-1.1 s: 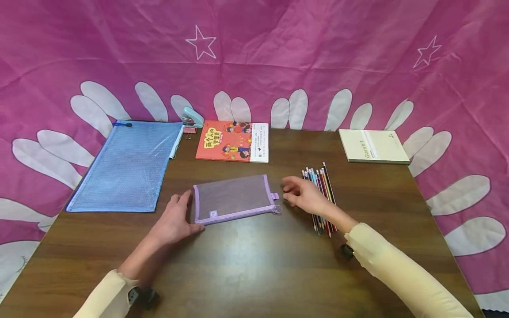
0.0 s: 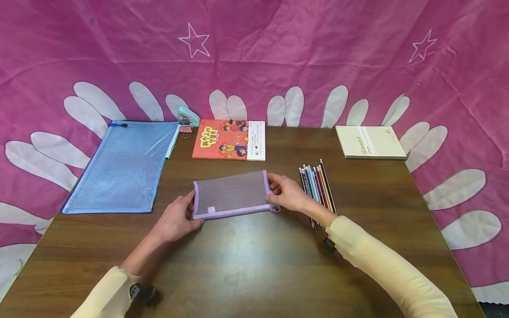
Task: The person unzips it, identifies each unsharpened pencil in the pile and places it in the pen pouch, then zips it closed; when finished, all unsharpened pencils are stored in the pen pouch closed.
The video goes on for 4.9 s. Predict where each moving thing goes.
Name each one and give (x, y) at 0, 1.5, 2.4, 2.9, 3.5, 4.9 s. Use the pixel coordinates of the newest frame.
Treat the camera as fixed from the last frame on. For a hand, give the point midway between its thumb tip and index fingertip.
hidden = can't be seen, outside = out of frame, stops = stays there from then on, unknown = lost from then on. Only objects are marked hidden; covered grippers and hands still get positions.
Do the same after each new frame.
left hand: (195, 207) (269, 210) (269, 211) (263, 213) (261, 214) (259, 216)

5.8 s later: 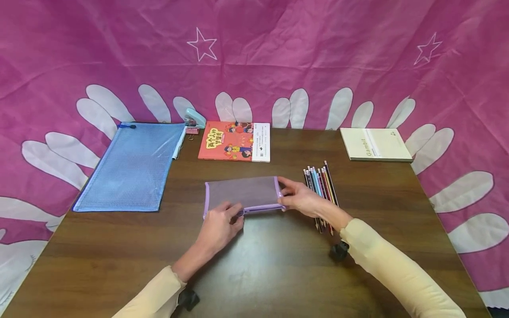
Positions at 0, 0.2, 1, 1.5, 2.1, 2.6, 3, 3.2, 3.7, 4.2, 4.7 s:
left hand: (239, 216) (232, 216) (217, 217) (212, 218) (203, 219) (201, 221) (202, 224) (203, 224) (215, 214) (245, 214) (243, 216)

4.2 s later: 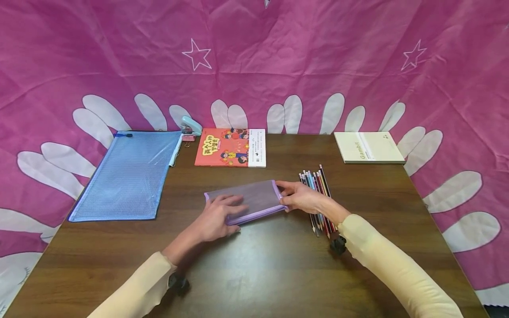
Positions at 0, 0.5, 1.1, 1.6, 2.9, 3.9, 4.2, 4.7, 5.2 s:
purple mesh pen pouch: (245, 202) (245, 203) (243, 202) (239, 201) (231, 202) stops
left hand: (242, 218) (240, 221) (240, 217) (237, 214) (232, 205) stops
right hand: (275, 193) (275, 192) (285, 187) (297, 186) (312, 195) (310, 200) (307, 200) stops

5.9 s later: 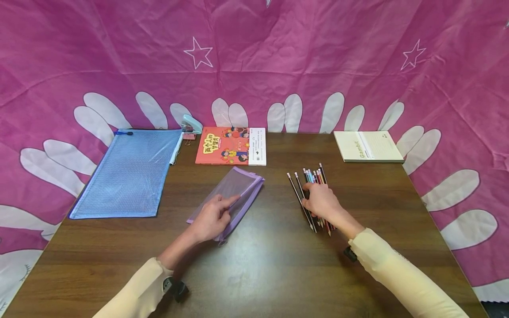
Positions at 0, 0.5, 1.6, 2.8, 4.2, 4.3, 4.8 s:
black unsharpened pencil: (305, 202) (306, 202) (305, 197) (286, 193) (266, 192) (264, 192) (256, 197)
right hand: (301, 194) (300, 195) (302, 189) (286, 186) (269, 187) (267, 188) (259, 192)

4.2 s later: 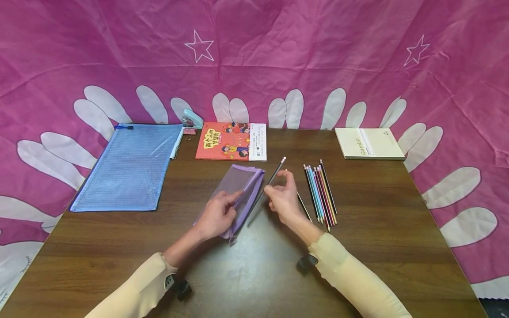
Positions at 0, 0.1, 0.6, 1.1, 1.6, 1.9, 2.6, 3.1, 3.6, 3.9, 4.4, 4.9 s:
black unsharpened pencil: (266, 188) (264, 188) (257, 193) (250, 199) (249, 200) (248, 200) (247, 198) (245, 200) hidden hidden hidden hidden
left hand: (236, 200) (236, 200) (237, 200) (237, 199) (237, 199) (237, 198) (237, 196) (239, 195) (238, 193) (233, 187) stops
right hand: (269, 183) (267, 184) (259, 188) (254, 192) (251, 192) (250, 193) (247, 197) (246, 197) (246, 196) (253, 189) (286, 185) (320, 186)

